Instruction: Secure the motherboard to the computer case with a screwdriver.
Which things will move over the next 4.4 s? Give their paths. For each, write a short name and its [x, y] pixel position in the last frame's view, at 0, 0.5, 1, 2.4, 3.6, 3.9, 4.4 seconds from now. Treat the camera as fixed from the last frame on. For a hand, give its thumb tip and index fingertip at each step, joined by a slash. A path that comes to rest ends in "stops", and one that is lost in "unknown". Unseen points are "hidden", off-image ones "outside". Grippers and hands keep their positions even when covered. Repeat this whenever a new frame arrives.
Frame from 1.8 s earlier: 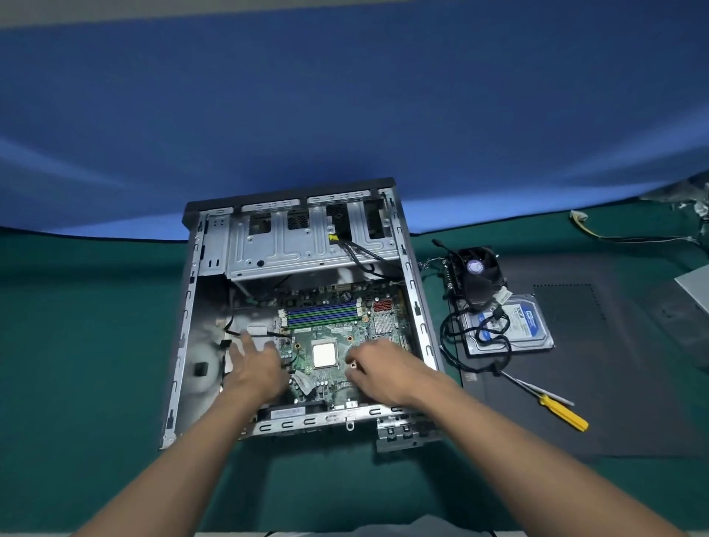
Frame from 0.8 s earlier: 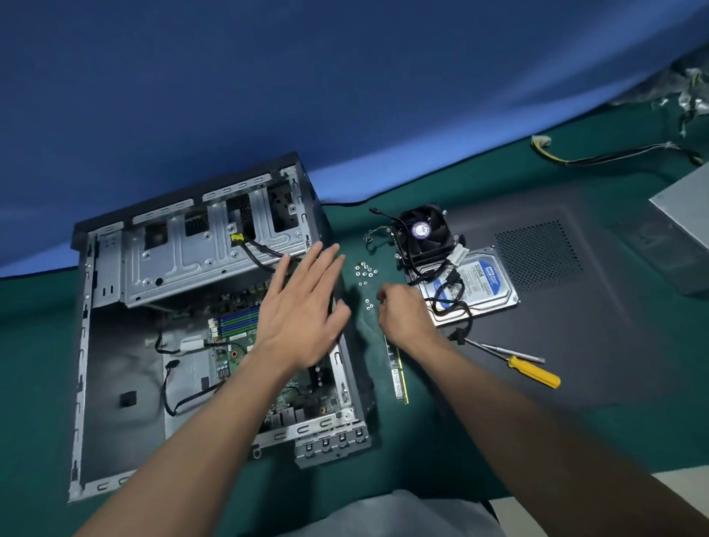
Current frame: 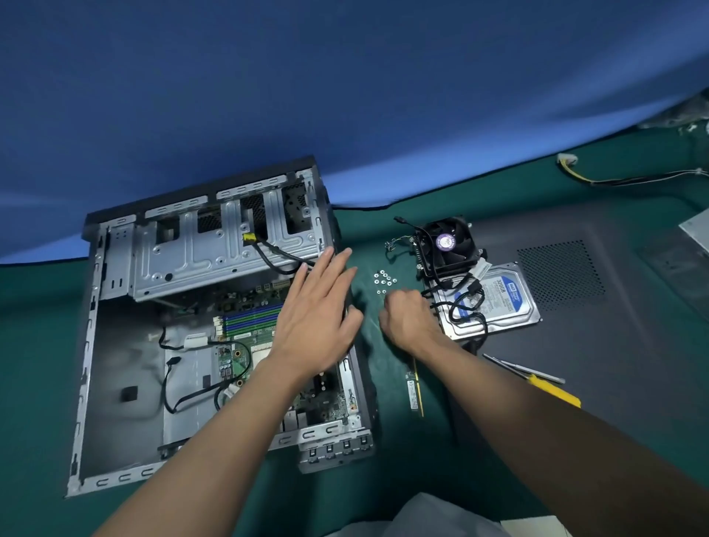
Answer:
small silver screwdriver: [534, 372] [534, 372] [534, 372] [352, 312] hidden hidden hidden
small silver screw: hidden [443, 313] [466, 327] [285, 305] hidden hidden hidden
left hand: [357, 302]/[355, 260] [438, 311]/[439, 306] [462, 329]/[462, 321] [286, 309]/[286, 303] [208, 316]/[212, 303] [208, 321]/[212, 310] [213, 313]/[215, 313]
right hand: [387, 308]/[389, 311] [441, 318]/[437, 317] [476, 337]/[469, 336] [344, 324]/[333, 314] [229, 296]/[242, 297] [239, 300]/[244, 298] [238, 293]/[247, 294]

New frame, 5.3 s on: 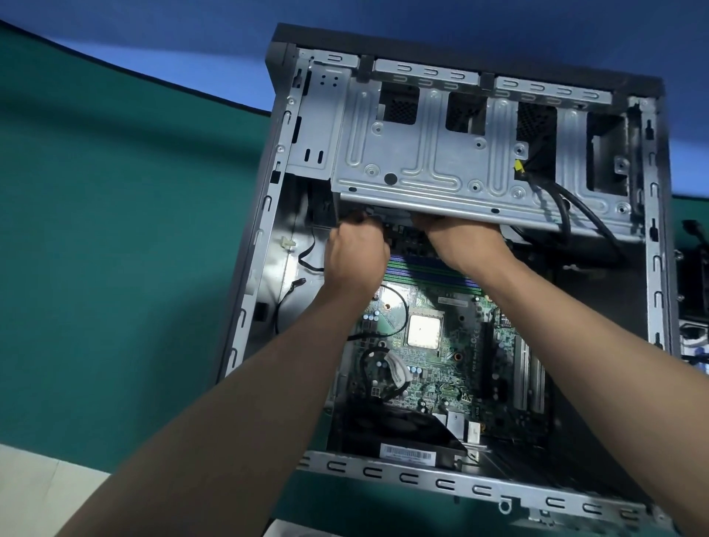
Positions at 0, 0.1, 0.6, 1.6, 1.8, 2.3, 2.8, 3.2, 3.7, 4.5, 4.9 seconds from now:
left hand: [373, 233]/[364, 245] [374, 234]/[366, 246] [372, 235]/[367, 242] [361, 241]/[367, 240] [362, 244]/[368, 246] [390, 299]/[386, 251] [381, 313]/[387, 256] [383, 314]/[387, 257] [388, 313]/[389, 258] [393, 308]/[389, 259] [398, 276]/[383, 252]
right hand: [426, 218]/[430, 223] [408, 232]/[416, 226] [399, 196]/[404, 215] [375, 190]/[384, 209] [388, 199]/[387, 209] [381, 193]/[392, 210] [380, 186]/[392, 197] [388, 207]/[379, 200] [380, 198]/[389, 189] [386, 203]/[388, 201] [389, 199]/[387, 190]

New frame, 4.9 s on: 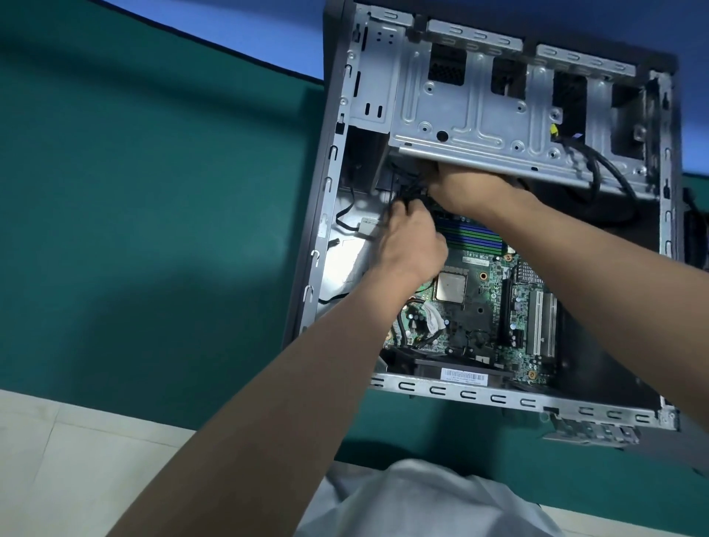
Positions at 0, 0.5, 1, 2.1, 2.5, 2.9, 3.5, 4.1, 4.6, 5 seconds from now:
small silver screwdriver: hidden hidden hidden hidden hidden hidden [457, 215] [505, 228] hidden hidden
left hand: [432, 234]/[415, 213] [430, 226]/[403, 202] [417, 240]/[407, 213] [382, 262]/[374, 257] [382, 261]/[374, 259] [375, 257]/[378, 252] [402, 233]/[396, 218] [400, 201]/[403, 226] [401, 201]/[396, 218] [405, 202]/[395, 212]
right hand: [426, 162]/[420, 154] [416, 161]/[419, 163] [419, 164]/[421, 156] [429, 171]/[413, 157] [412, 177]/[411, 168] [424, 164]/[422, 171] [462, 224]/[466, 220] [509, 250]/[504, 233] [505, 218]/[504, 233] [510, 217]/[500, 222]

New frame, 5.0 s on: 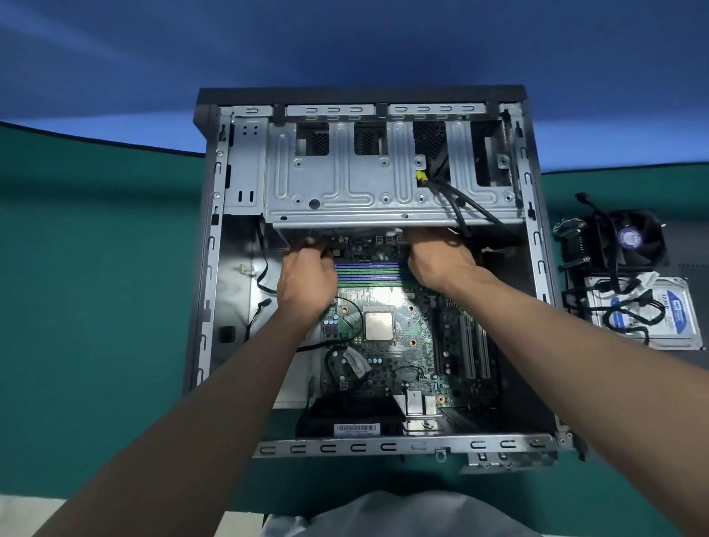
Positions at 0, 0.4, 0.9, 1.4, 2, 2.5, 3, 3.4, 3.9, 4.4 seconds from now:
small silver screwdriver: hidden hidden hidden hidden [438, 283] [541, 257] [567, 340] [522, 297] [644, 274] [472, 300]
small silver screw: hidden hidden hidden hidden hidden hidden [524, 307] [546, 294] [593, 267] [454, 267]
left hand: [322, 253]/[319, 262] [322, 252]/[321, 259] [326, 254]/[320, 259] [328, 258]/[320, 255] [413, 284]/[418, 245] [444, 289]/[442, 253] [447, 319]/[450, 265] [447, 316]/[446, 264] [506, 276]/[512, 265] [444, 276]/[458, 265]
right hand: [422, 249]/[415, 254] [422, 250]/[416, 254] [426, 243]/[423, 249] [436, 262]/[429, 268] [448, 301]/[449, 303] [539, 278]/[522, 267] [557, 346]/[559, 349] [534, 302]/[526, 300] [594, 270]/[597, 277] [445, 281]/[436, 274]

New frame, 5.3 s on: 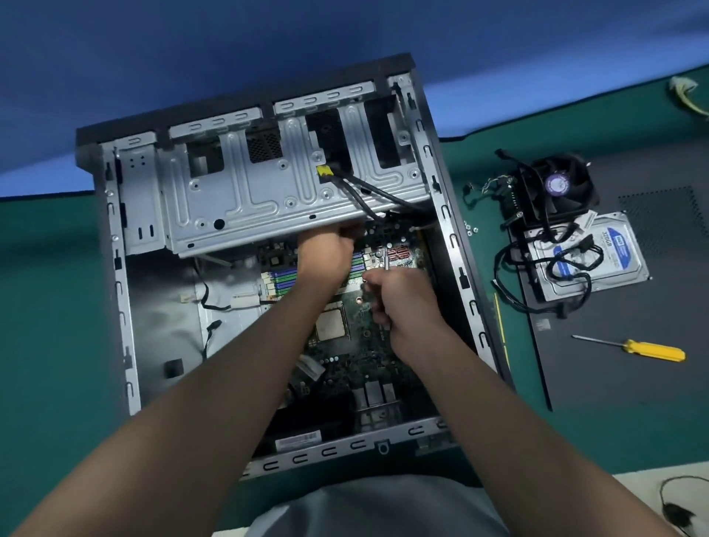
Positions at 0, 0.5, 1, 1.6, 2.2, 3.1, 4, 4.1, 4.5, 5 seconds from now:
small silver screwdriver: [385, 261] [385, 262] [387, 260] hidden hidden [397, 223] hidden hidden hidden hidden
left hand: [344, 231]/[339, 241] [363, 222]/[347, 223] [359, 228]/[350, 242] [352, 235]/[357, 229] [355, 221]/[356, 222] [361, 221]/[351, 236] [356, 225]/[348, 242] [358, 223]/[358, 235] [361, 219]/[367, 224] [362, 216]/[367, 220]
right hand: [370, 285]/[365, 282] [371, 287]/[367, 280] [378, 282]/[373, 282] [393, 224]/[392, 221] [396, 220]/[397, 226] [392, 234]/[399, 224] [384, 208]/[395, 199] [385, 205]/[395, 200] [380, 211]/[380, 214] [386, 214]/[391, 205]

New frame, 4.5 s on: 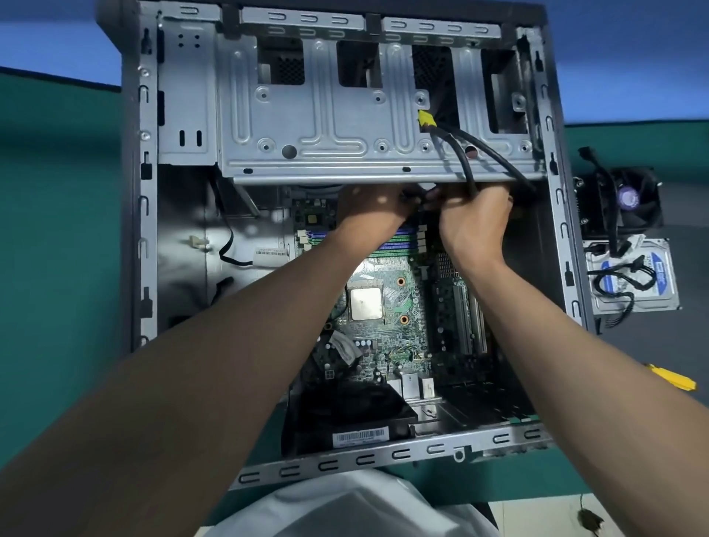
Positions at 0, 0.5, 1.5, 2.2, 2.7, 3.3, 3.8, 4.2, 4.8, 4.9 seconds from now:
left hand: [420, 192]/[421, 201] [422, 189]/[420, 196] [418, 191]/[423, 200] [387, 278]/[391, 227] [394, 292]/[392, 229] [393, 289]/[392, 228] stops
right hand: [451, 187]/[444, 191] [453, 192]/[456, 184] [447, 175]/[449, 167] [442, 187]/[438, 175] [436, 176]/[447, 162] [434, 189]/[437, 165] [430, 187]/[442, 166] [442, 180]/[448, 158] stops

